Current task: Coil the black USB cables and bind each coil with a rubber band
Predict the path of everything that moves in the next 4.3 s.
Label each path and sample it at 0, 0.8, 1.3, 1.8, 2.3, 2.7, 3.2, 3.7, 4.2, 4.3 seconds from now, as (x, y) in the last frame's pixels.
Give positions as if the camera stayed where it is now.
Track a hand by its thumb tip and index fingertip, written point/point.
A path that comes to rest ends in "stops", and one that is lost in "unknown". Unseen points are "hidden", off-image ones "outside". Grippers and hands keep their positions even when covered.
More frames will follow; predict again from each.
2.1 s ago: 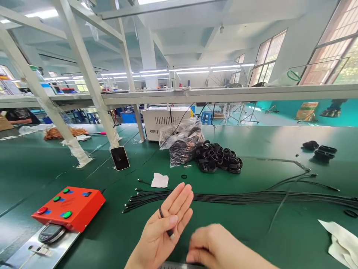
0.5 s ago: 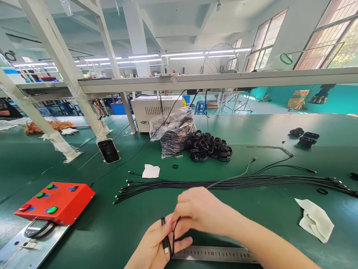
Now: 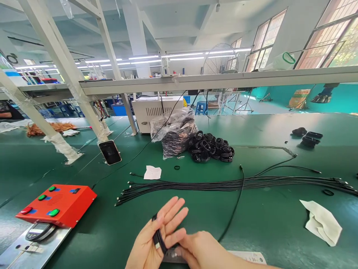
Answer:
black USB cable: (159, 238) (149, 244) (170, 239) (139, 230) (167, 233) (156, 239) (165, 248) (164, 243) (166, 240) (169, 233)
left hand: (165, 215)/(174, 199) (152, 212)/(165, 202) (172, 215)/(180, 207) (135, 208)/(144, 191) (171, 223)/(178, 216) (157, 220)/(166, 216) (174, 229)/(186, 244) (174, 235)/(188, 236) (160, 225)/(176, 234) (159, 217)/(169, 226)
right hand: (179, 245)/(175, 249) (180, 230)/(173, 234) (185, 230)/(185, 233) (189, 230)/(190, 235) (179, 219)/(186, 227) (169, 223)/(165, 236) (175, 247)/(175, 256) (178, 247)/(179, 258) (173, 246)/(178, 243) (174, 228)/(178, 235)

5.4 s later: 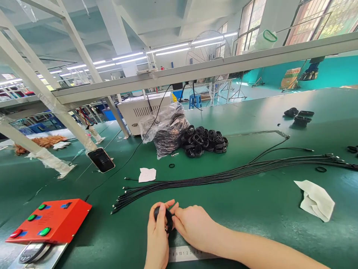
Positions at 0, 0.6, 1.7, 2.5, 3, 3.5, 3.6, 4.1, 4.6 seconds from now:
black USB cable: (164, 218) (164, 217) (163, 216) (167, 227) (171, 222) (171, 222) (173, 220) (150, 203) (151, 203)
black rubber band: (172, 165) (172, 165) (172, 165) (172, 165) (172, 165) (172, 165) (172, 165) (171, 165) (160, 202)
left hand: (162, 202)/(165, 203) (170, 205)/(169, 205) (166, 205)/(167, 203) (174, 234)/(177, 216) (177, 231)/(180, 218) (173, 224)/(177, 220) (175, 222)/(179, 219) (162, 196)/(164, 201) (163, 194)/(164, 197)
right hand: (177, 214)/(178, 221) (173, 216)/(173, 230) (170, 216)/(171, 218) (175, 221)/(173, 219) (180, 218)/(175, 216) (180, 218)/(173, 216) (182, 217)/(175, 215) (175, 165)/(172, 168) (159, 204)/(166, 204)

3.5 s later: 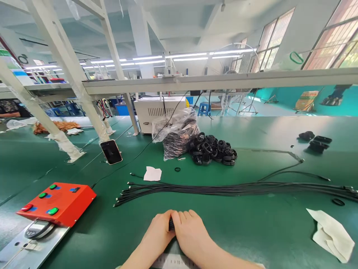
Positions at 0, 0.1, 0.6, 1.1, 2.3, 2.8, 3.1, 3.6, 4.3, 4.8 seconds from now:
black USB cable: (171, 223) (173, 222) (153, 201) (155, 201) (155, 202) (150, 200) (160, 206) (159, 204) (167, 201) (166, 200)
black rubber band: (177, 169) (177, 169) (178, 167) (165, 201) (167, 198) (168, 205) (169, 200) (165, 202) hidden hidden
left hand: (173, 226)/(178, 223) (176, 225)/(180, 222) (166, 195)/(167, 201) (167, 194)/(168, 198) (170, 198)/(169, 203) (163, 196)/(165, 199) (170, 207)/(172, 200) (172, 204)/(170, 189) (171, 208)/(171, 189) (173, 204)/(168, 189)
right hand: (181, 222)/(174, 219) (182, 221)/(175, 217) (181, 168)/(177, 170) (164, 203)/(169, 204) (167, 199)/(172, 199) (171, 206)/(168, 207) (167, 209)/(164, 198) (166, 201)/(173, 200) (165, 190)/(167, 190) (166, 193)/(170, 193)

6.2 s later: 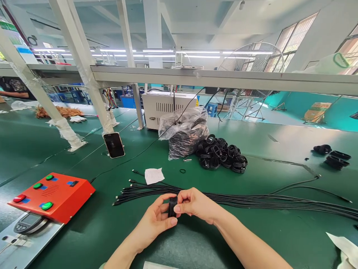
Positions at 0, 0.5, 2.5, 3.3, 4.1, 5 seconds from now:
black USB cable: (173, 207) (173, 207) (174, 208) (177, 212) stops
white wiping cloth: (345, 250) (345, 250) (321, 257) (180, 235) (309, 247) (242, 230)
left hand: (178, 219)/(175, 194) (178, 218)/(175, 193) (181, 218)/(176, 194) (184, 231)/(181, 200) (184, 225)/(180, 200) (185, 219)/(178, 197)
right hand: (173, 207)/(181, 206) (171, 204)/(182, 207) (300, 224)/(302, 230) (193, 227)/(190, 231) (311, 215)/(314, 220) (246, 210)/(251, 221)

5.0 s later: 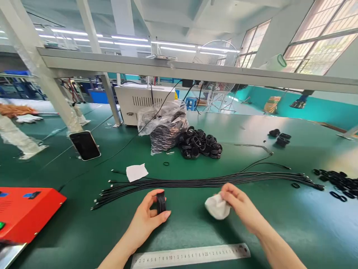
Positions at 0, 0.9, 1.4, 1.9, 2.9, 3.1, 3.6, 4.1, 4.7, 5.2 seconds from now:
black USB cable: (161, 203) (162, 206) (162, 206) (163, 209) (166, 215) (162, 210) (166, 206) (161, 204) (159, 206) (159, 210)
white wiping cloth: (218, 206) (167, 211) (170, 212) (282, 206) stops
left hand: (169, 208)/(163, 190) (169, 215)/(166, 193) (170, 213)/(165, 192) (162, 218)/(165, 189) (170, 216)/(172, 206) (161, 203)/(168, 198) (164, 204)/(164, 193) (170, 212)/(162, 191) (167, 216)/(161, 193) (165, 219)/(160, 194)
right hand: (221, 190)/(225, 198) (176, 209)/(166, 213) (179, 209)/(172, 216) (242, 192)/(239, 185) (168, 204)/(162, 198) (166, 200)/(163, 194) (170, 193)/(175, 200) (166, 198)/(168, 206) (175, 205)/(172, 209) (175, 200)/(164, 197)

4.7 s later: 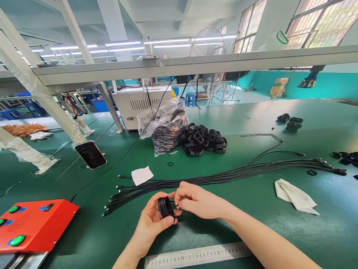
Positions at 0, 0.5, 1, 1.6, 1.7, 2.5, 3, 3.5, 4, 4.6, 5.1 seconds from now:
black USB cable: (166, 208) (166, 211) (171, 207) (172, 209) (170, 207) (168, 212) (210, 137) hidden hidden hidden hidden
black USB cable: hidden hidden hidden hidden hidden hidden hidden hidden hidden (153, 223) (165, 231)
left hand: (174, 217)/(166, 194) (173, 221)/(165, 196) (179, 219)/(173, 192) (180, 220)/(174, 194) (177, 214)/(174, 193) (169, 207)/(175, 199) (160, 197)/(163, 189) (151, 193)/(150, 189) (137, 189)/(141, 189) (160, 228)/(169, 228) (182, 234)/(191, 224)
right hand: (182, 205)/(178, 209) (182, 200)/(170, 198) (168, 209)/(177, 210) (166, 207)/(181, 209) (167, 199)/(178, 209) (162, 231)/(162, 195) (202, 145)/(208, 127) (195, 160)/(194, 149) (184, 183)/(179, 180) (154, 199)/(160, 196) (163, 193)/(174, 193)

